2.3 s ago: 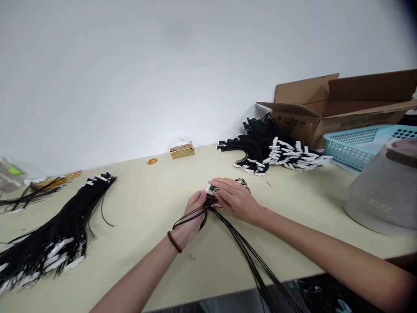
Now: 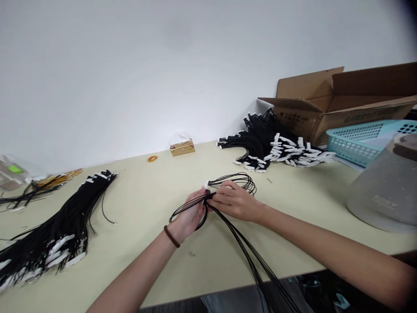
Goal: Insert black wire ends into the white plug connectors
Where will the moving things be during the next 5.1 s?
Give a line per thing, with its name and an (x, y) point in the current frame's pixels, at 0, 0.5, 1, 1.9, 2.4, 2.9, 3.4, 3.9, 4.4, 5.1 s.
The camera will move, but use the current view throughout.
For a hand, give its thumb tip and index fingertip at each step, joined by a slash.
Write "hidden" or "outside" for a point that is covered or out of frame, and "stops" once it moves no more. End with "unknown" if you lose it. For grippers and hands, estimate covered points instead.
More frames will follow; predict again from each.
black wire harness with white connectors: (207, 197) (203, 194) (198, 191) (205, 195) (207, 195) (210, 197) (210, 197) (207, 196) stops
left hand: (208, 188)/(209, 193) (203, 184)/(210, 187) (198, 182)/(202, 188) (202, 183)/(210, 187) (205, 184)/(210, 188) (209, 185)/(210, 194) (211, 185)/(211, 196) (209, 185)/(213, 189) (205, 186)/(209, 189) (204, 185)/(206, 189)
right hand: (215, 203)/(210, 203) (219, 186)/(213, 187) (248, 153)/(244, 153) (219, 192)/(219, 196) (219, 191)/(220, 195) (218, 192)/(216, 194) (219, 194)/(217, 197) (217, 189)/(221, 191) (235, 167)/(239, 166) (218, 198)/(213, 200)

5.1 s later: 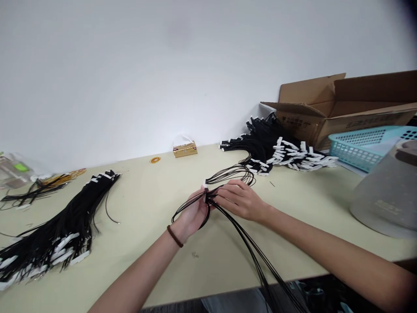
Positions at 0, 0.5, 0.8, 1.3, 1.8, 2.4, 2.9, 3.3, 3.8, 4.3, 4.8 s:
right hand: (222, 199)/(217, 202) (220, 199)/(218, 201) (220, 199)/(217, 200) (220, 200)/(211, 200) (263, 151)/(255, 153) (223, 193)/(221, 194) stops

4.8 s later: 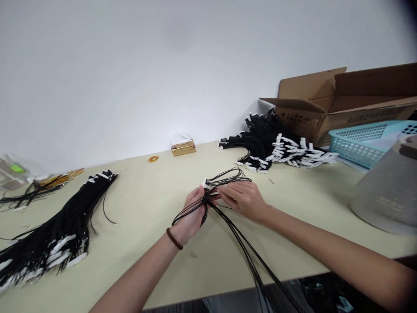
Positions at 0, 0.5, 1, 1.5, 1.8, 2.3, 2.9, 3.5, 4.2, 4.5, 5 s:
left hand: (206, 185)/(214, 190) (210, 186)/(215, 191) (212, 187)/(214, 194) (212, 188)/(214, 194) (212, 188)/(215, 191) (205, 186)/(209, 188) (208, 188)/(213, 191) (209, 189)/(208, 194) (210, 190)/(208, 194) stops
right hand: (223, 193)/(222, 196) (222, 192)/(221, 192) (220, 192)/(218, 194) (221, 192)/(217, 195) (220, 190)/(217, 191) (233, 176)/(225, 170) (236, 171)/(230, 168) (216, 206)/(214, 206) stops

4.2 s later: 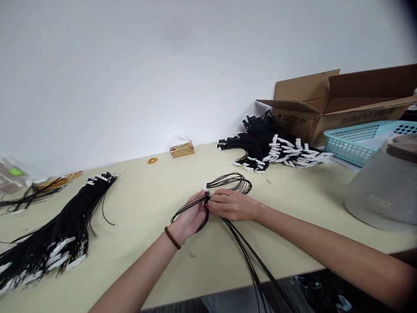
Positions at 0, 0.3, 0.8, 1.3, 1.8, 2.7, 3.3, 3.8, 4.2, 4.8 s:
black wire harness with white connectors: (207, 198) (207, 199) (207, 200) (207, 198) (207, 198) (202, 196) (203, 195) (199, 194) (198, 195) (204, 195)
left hand: (208, 191)/(206, 195) (210, 191)/(206, 196) (210, 191)/(206, 195) (210, 191)/(207, 195) (209, 190)/(208, 194) (203, 186)/(207, 191) (205, 186)/(210, 189) (198, 184)/(202, 189) (198, 185)/(201, 191) (203, 187)/(210, 190)
right hand: (213, 210)/(211, 209) (213, 209)/(211, 209) (214, 208)/(212, 208) (213, 208)/(212, 209) (215, 206)/(212, 206) (217, 191)/(212, 194) (218, 187)/(213, 190) (229, 173)/(225, 180) (263, 144)/(260, 149) (220, 189)/(220, 194)

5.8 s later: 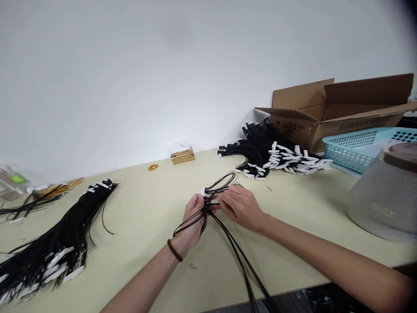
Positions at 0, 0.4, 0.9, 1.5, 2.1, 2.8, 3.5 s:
left hand: (206, 194)/(211, 199) (205, 194)/(211, 198) (209, 196)/(213, 206) (211, 198)/(214, 208) (203, 194)/(205, 199) stops
right hand: (221, 199)/(222, 204) (221, 199)/(223, 205) (220, 201)/(220, 205) (220, 202)/(220, 206) (222, 191)/(222, 192) (231, 178)/(231, 173) (237, 178)/(233, 178)

